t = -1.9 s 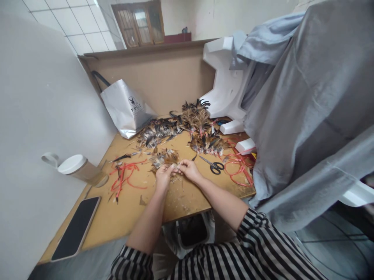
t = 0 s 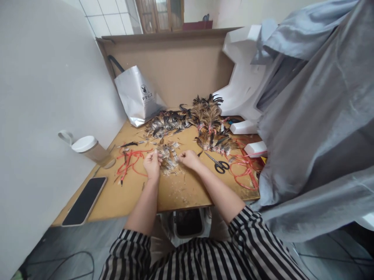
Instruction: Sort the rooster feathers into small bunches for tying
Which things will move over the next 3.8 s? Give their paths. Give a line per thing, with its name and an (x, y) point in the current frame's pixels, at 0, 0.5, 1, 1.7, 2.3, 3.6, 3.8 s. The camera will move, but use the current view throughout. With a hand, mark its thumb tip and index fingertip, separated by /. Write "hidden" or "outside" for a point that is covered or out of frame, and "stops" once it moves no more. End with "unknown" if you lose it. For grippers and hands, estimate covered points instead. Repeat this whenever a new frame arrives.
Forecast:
bunch of brown and grey rooster feathers: (168, 158) (165, 155) (162, 153) (160, 155) (168, 158) (172, 157) (172, 157)
left hand: (157, 152)/(159, 154) (161, 152)/(162, 154) (169, 157)/(170, 156) (156, 152)/(155, 153) (159, 153)/(158, 153) (153, 152)/(153, 153) (155, 152)/(155, 154)
right hand: (179, 159)/(181, 161) (172, 154)/(174, 156) (171, 150)/(174, 154) (166, 151)/(169, 146) (177, 153)/(178, 155) (176, 149)/(175, 149) (182, 154)/(182, 154)

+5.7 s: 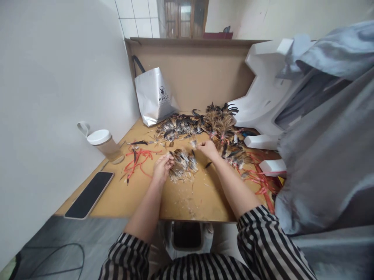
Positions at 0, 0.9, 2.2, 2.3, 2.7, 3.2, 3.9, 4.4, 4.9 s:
bunch of brown and grey rooster feathers: (183, 162) (182, 163) (178, 162) (179, 162) (177, 160) stops
left hand: (170, 156)/(170, 156) (177, 153)/(175, 155) (171, 162)/(171, 162) (173, 163)/(173, 163) (181, 168)/(181, 168) (181, 168)/(181, 168) (181, 168)/(181, 169) (175, 164)/(175, 164) (178, 166)/(178, 166)
right hand: (197, 149)/(199, 152) (189, 162)/(187, 164) (182, 164)/(184, 164) (183, 164)/(185, 163) (183, 161)/(185, 158) (182, 162)/(184, 158) (181, 163)/(182, 158) (178, 166)/(177, 166) (180, 163)/(180, 163)

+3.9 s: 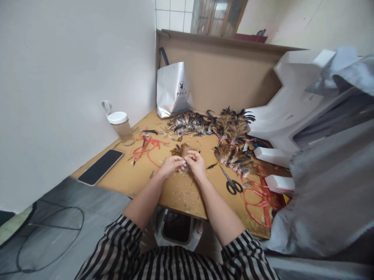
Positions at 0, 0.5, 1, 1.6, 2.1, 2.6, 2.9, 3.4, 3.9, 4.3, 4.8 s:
left hand: (185, 162)/(185, 163) (180, 157)/(180, 157) (183, 159)/(183, 160) (185, 162)/(185, 163) (184, 162)/(185, 162) (183, 160)/(184, 161) (182, 159)/(183, 159) (184, 160)/(184, 161) (185, 162)/(185, 164) stops
right hand: (186, 157)/(188, 153) (183, 160)/(182, 159) (186, 157)/(185, 157) (186, 158)/(187, 160) (186, 158)/(187, 160) (187, 156)/(185, 158) (184, 160)/(184, 160) (188, 157)/(189, 158) stops

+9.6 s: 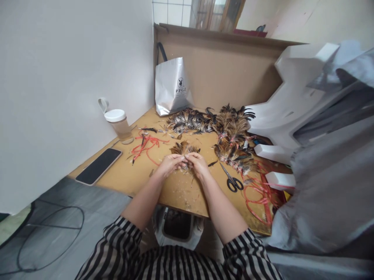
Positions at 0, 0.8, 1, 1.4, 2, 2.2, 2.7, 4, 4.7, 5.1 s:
left hand: (184, 158)/(186, 159) (186, 160)/(186, 160) (186, 160)/(186, 161) (181, 156)/(183, 155) (180, 155)/(181, 154) (176, 151)/(176, 150) (174, 154)/(173, 154) (188, 155)/(189, 154) (187, 154)/(188, 153) (190, 155)/(190, 155)
right hand: (186, 155)/(187, 157) (185, 156)/(186, 157) (185, 156)/(186, 158) (183, 158)/(184, 152) (185, 157)/(187, 150) (189, 157)/(188, 157) (189, 165)/(190, 166) (191, 153)/(192, 155) stops

